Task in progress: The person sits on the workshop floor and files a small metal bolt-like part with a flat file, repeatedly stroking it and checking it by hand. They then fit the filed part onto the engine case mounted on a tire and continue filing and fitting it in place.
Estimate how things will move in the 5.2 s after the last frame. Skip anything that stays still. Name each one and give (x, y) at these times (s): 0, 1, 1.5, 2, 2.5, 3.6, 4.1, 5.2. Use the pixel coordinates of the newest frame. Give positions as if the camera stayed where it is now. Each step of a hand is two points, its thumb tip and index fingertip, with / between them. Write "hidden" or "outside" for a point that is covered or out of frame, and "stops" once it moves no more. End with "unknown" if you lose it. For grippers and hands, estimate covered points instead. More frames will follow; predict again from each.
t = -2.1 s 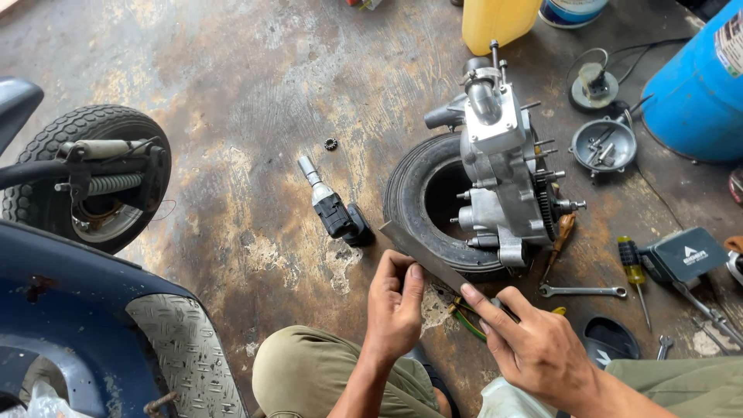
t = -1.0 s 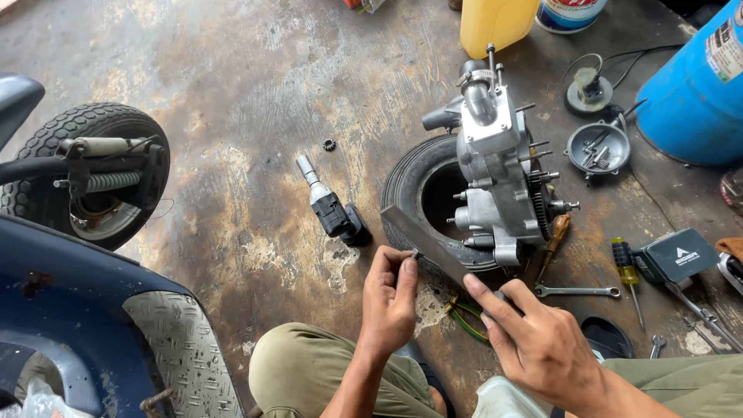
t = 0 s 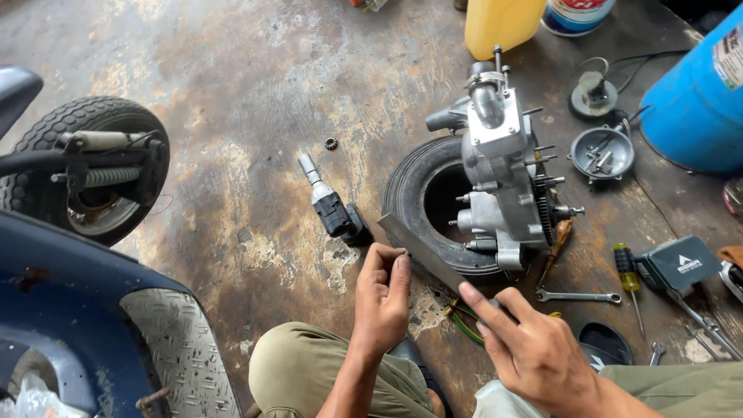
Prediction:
flat metal file: (432, 259) (434, 252) (432, 253) (428, 249) (425, 243) (440, 252) stops
small metal bolt: (406, 253) (425, 262) (426, 267) (427, 265) (428, 266) (420, 260) (417, 259) (439, 267)
left hand: (411, 262)/(410, 262) (427, 273)/(429, 272) (427, 277)/(429, 276) (428, 276)/(430, 274) (428, 275)/(428, 274) (415, 268)/(418, 269) (413, 267)/(415, 268) (437, 275)/(444, 271)
right hand: (488, 326)/(466, 281) (487, 320)/(465, 276) (487, 327)/(464, 280) (480, 320)/(458, 274) (478, 312)/(454, 265) (496, 328)/(475, 281) (499, 326)/(475, 280) (492, 324)/(469, 279)

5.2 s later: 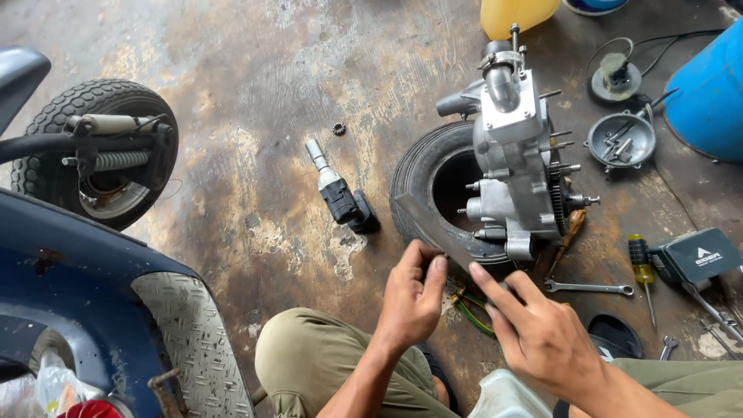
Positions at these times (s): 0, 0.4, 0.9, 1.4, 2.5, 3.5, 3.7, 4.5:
flat metal file: (445, 238) (447, 240) (450, 245) (440, 251) (462, 229) (435, 228) (438, 249) (443, 232)
small metal bolt: (443, 255) (436, 247) (436, 251) (415, 246) (441, 270) (434, 254) (419, 248) (426, 252)
left hand: (442, 263)/(449, 260) (433, 254)/(438, 254) (435, 259)/(439, 258) (415, 253)/(417, 253) (431, 277)/(439, 271) (429, 261)/(435, 268) (422, 255)/(429, 263) (421, 256)/(429, 261)
right hand: (497, 313)/(474, 267) (501, 317)/(479, 269) (505, 323)/(482, 276) (496, 326)/(472, 278) (513, 316)/(495, 265) (492, 301)/(469, 256) (496, 323)/(473, 275) (499, 308)/(476, 259)

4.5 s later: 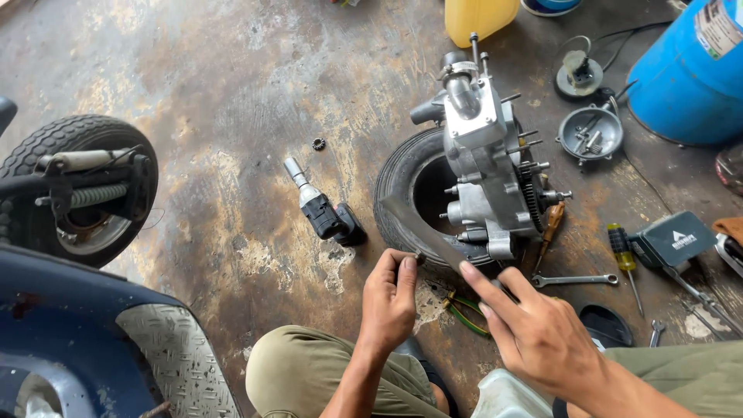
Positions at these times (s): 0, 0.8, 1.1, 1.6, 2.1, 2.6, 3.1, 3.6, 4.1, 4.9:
flat metal file: (433, 238) (430, 243) (443, 250) (442, 246) (439, 235) (452, 229) (448, 235) (451, 246) (451, 248) (440, 223)
small metal bolt: (418, 258) (433, 262) (430, 259) (429, 256) (425, 255) (428, 254) (430, 254) (428, 251) (429, 253) (443, 261)
left hand: (413, 262)/(421, 267) (436, 270)/(438, 278) (423, 263)/(429, 270) (422, 261)/(428, 267) (419, 260)/(425, 264) (419, 259)/(426, 264) (422, 260)/(429, 265) (419, 257)/(427, 262) (422, 258)/(430, 266) (435, 269)/(444, 269)
right hand: (491, 311)/(466, 264) (482, 315)/(462, 267) (498, 329)/(477, 279) (496, 322)/(477, 274) (495, 313)/(474, 262) (500, 309)/(481, 258) (498, 315)/(478, 264) (502, 325)/(482, 274) (500, 330)/(481, 280) (492, 303)/(474, 253)

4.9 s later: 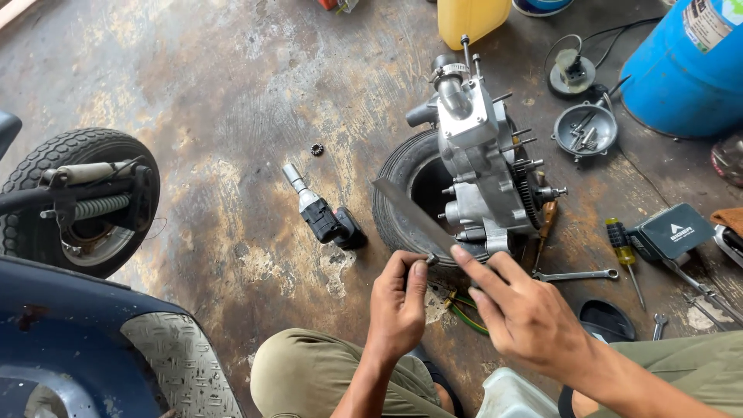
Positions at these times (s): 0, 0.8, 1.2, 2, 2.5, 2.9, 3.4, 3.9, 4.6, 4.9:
flat metal file: (424, 222) (440, 224) (428, 235) (438, 240) (445, 223) (448, 225) (440, 223) (432, 252) (409, 229) (420, 241)
small metal bolt: (430, 259) (427, 263) (421, 254) (415, 251) (418, 253) (420, 264) (418, 258) (416, 263) (416, 254) (407, 252)
left hand: (422, 267)/(431, 267) (416, 268)/(431, 267) (412, 257)/(429, 261) (406, 256)/(419, 253) (408, 259)/(425, 256) (413, 266)/(429, 266) (408, 262)/(427, 264) (403, 261)/(420, 271) (413, 258)/(424, 263) (399, 253)/(412, 258)
right hand: (479, 297)/(458, 248) (491, 309)/(476, 254) (481, 306)/(461, 260) (494, 311)/(472, 266) (495, 302)/(477, 253) (497, 307)/(478, 257) (493, 301)/(477, 246) (481, 312)/(470, 251) (461, 300)/(439, 248) (473, 311)/(450, 262)

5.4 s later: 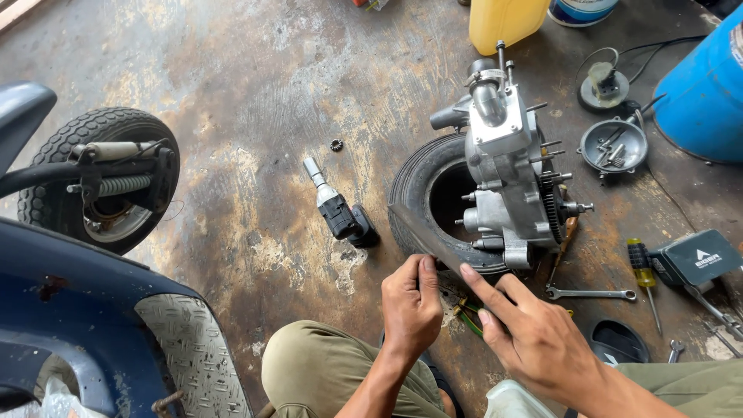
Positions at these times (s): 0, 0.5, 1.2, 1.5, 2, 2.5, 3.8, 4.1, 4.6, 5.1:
flat metal file: (437, 244) (453, 220) (464, 253) (449, 249) (454, 245) (453, 248) (451, 247) (469, 260) (459, 260) (457, 261)
small metal bolt: (433, 258) (436, 260) (438, 262) (448, 268) (456, 268) (453, 269) (455, 270) (446, 260) (439, 256) (434, 256)
left hand: (432, 262)/(440, 269) (426, 261)/(435, 263) (429, 261)/(441, 266) (440, 270)/(449, 275) (451, 270)/(457, 277) (449, 271)/(457, 276) (450, 275)/(458, 268) (437, 266)/(446, 260) stops
right hand: (485, 318)/(465, 268) (501, 300)/(483, 246) (515, 331)/(497, 275) (497, 323)/(478, 272) (501, 321)/(483, 268) (502, 325)/(483, 272) (499, 322)/(483, 270) (518, 339)/(504, 284) (510, 341)/(494, 284) (512, 344)/(493, 286)

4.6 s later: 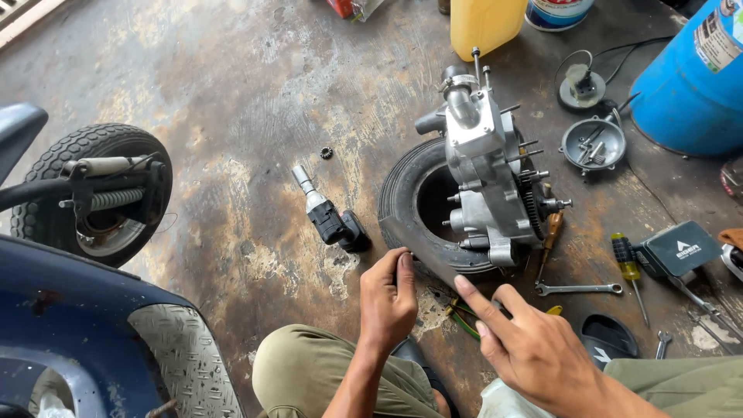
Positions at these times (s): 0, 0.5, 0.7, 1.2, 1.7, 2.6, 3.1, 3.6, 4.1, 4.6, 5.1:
flat metal file: (430, 255) (428, 256) (416, 237) (425, 235) (430, 254) (415, 247) (423, 236) (443, 216) (438, 241) (425, 256) (426, 257)
small metal bolt: (411, 253) (406, 253) (427, 265) (424, 264) (410, 256) (418, 266) (419, 262) (419, 266) (420, 277) (399, 251) (406, 255)
left hand: (409, 260)/(419, 255) (403, 260)/(415, 254) (423, 272)/(431, 267) (421, 267)/(429, 267) (403, 262)/(408, 255) (417, 272)/(421, 269) (415, 267)/(420, 260) (412, 269)/(431, 268) (409, 275)/(432, 285) (396, 257)/(410, 257) (403, 259)/(411, 256)
right hand: (485, 329)/(464, 276) (487, 332)/(462, 277) (469, 308)/(446, 256) (477, 309)/(456, 256) (486, 329)/(462, 274) (470, 319)/(447, 265) (475, 311)/(456, 258) (495, 299)/(478, 245) (496, 322)/(477, 268) (489, 328)/(461, 275) (482, 326)/(460, 275)

